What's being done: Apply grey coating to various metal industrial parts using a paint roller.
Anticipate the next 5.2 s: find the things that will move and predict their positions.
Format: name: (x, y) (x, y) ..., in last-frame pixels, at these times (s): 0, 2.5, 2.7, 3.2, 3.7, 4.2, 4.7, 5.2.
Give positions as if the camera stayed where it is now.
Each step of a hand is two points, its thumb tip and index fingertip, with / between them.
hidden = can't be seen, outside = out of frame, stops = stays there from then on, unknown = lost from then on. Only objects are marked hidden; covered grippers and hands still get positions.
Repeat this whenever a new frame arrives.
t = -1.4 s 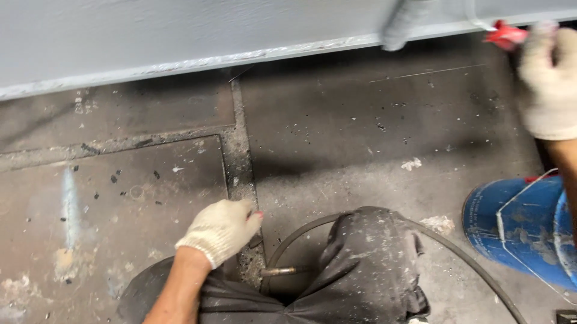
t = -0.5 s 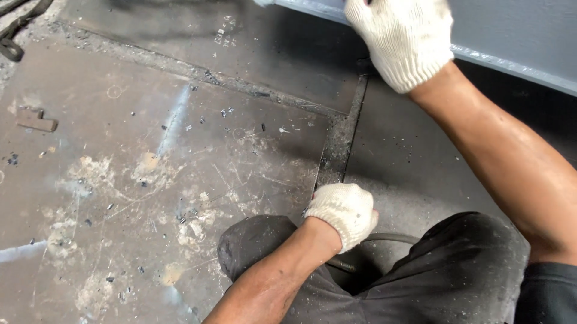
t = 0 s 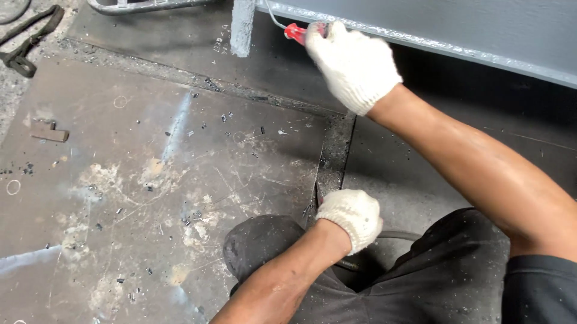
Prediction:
small paint roller with red handle: (288, 31) (487, 64) (354, 24) (329, 2) outside outside outside outside
left hand: (379, 218)/(366, 221) (393, 208)/(376, 213) (385, 209)/(372, 213) (382, 209)/(368, 212) (386, 213)/(360, 213) (410, 224)/(381, 223) (384, 202)/(364, 206) (385, 211)/(365, 214)
right hand: (331, 54)/(323, 24) (492, 98)/(497, 65) (395, 43)/(392, 19) (377, 25)/outside outside outside outside outside

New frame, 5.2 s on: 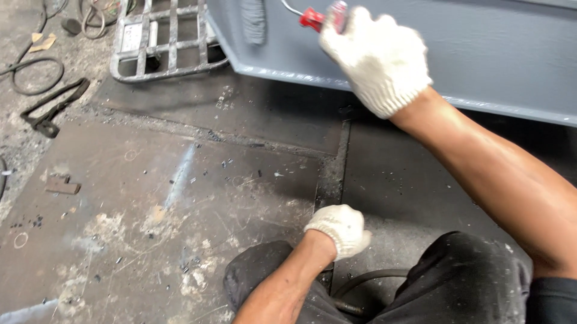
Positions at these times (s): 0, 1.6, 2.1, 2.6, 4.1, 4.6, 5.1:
small paint roller with red handle: (304, 16) outside outside (336, 2) outside outside (507, 110)
left hand: (366, 235)/(350, 240) (378, 230)/(352, 232) (369, 231)/(353, 237) (367, 235)/(350, 242) (372, 217)/(347, 214) (356, 239)/(335, 240) (327, 279)/(315, 308)
right hand: (351, 39)/(340, 12) outside (365, 12)/outside (389, 23)/outside outside outside (488, 119)/(480, 125)

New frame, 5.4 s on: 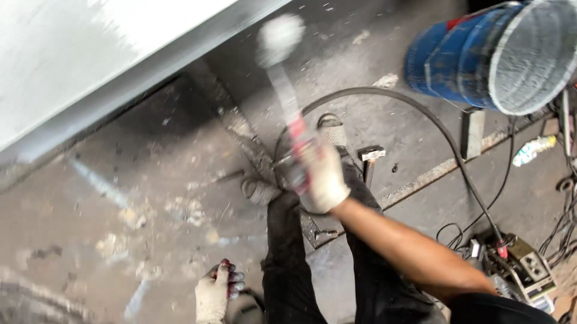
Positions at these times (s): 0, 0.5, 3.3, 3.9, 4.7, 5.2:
small paint roller with red handle: (292, 117) (202, 121) (469, 75) (526, 74) (495, 125) (487, 120)
left hand: (225, 262)/(235, 268) (227, 308)/(239, 309) unknown
right hand: (299, 146)/(299, 149) (198, 143)/(199, 137) (471, 76)/(464, 81) (543, 78)/(522, 87) (509, 121)/(489, 133) (489, 124)/(479, 126)

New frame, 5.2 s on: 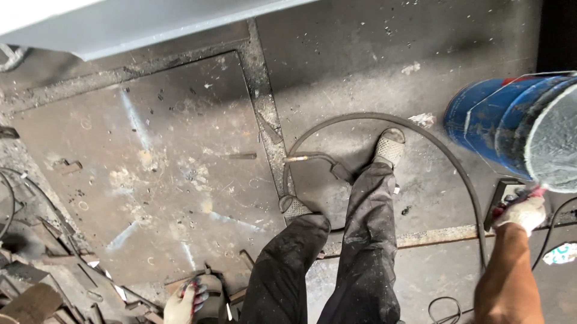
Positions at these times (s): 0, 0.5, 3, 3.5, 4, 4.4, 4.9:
small paint roller with red handle: (539, 191) (576, 200) (75, 85) (76, 95) (18, 103) (67, 103) (51, 92)
right hand: (540, 196)/(527, 194) outside/(548, 204) (75, 104)/(80, 103) (71, 116)/(78, 116) (9, 121)/(21, 118) (61, 120)/(63, 121) (51, 109)/(55, 110)

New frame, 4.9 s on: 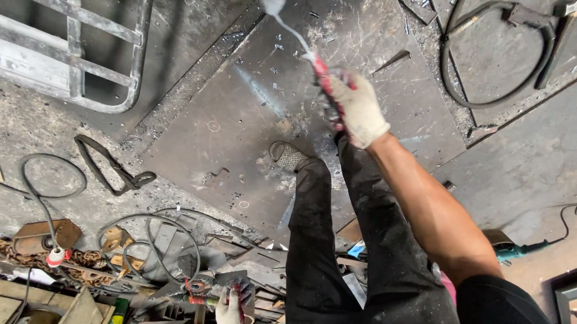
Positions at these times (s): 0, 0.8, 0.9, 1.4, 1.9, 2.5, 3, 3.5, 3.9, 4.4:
small paint roller with red handle: (314, 59) (380, 39) (380, 41) (373, 45) (338, 54) (431, 23) (389, 18) outside (303, 89) (197, 53)
left hand: (235, 288)/(238, 280) (241, 284)/(243, 276) (243, 285)/(245, 277) (248, 282)/(250, 273) (249, 284)/(251, 275) (241, 286)/(243, 279) (256, 279)/(258, 272) (247, 288)/(249, 281) (143, 287)/(147, 277) (94, 283)/(102, 274)
right hand: (330, 79)/(321, 81) (388, 68)/(384, 69) (388, 67)/(386, 70) (394, 70)/(387, 66) (359, 79)/(351, 72) (444, 46)/(436, 49) (422, 29)/(410, 21) (456, 25)/(449, 25) (297, 121)/(302, 121) (189, 89)/(204, 84)

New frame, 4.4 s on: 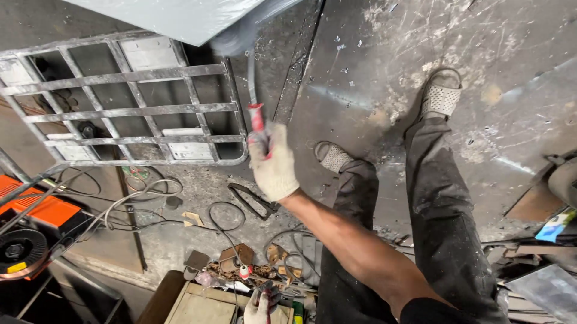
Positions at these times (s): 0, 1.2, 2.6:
small paint roller with red handle: (255, 107) (274, 103) (369, 110)
left hand: (263, 293)/(267, 286) (250, 290)/(255, 282) (282, 280)/(285, 272)
right hand: (259, 136)/(268, 127) (272, 134)/(280, 125) (370, 135)/(373, 131)

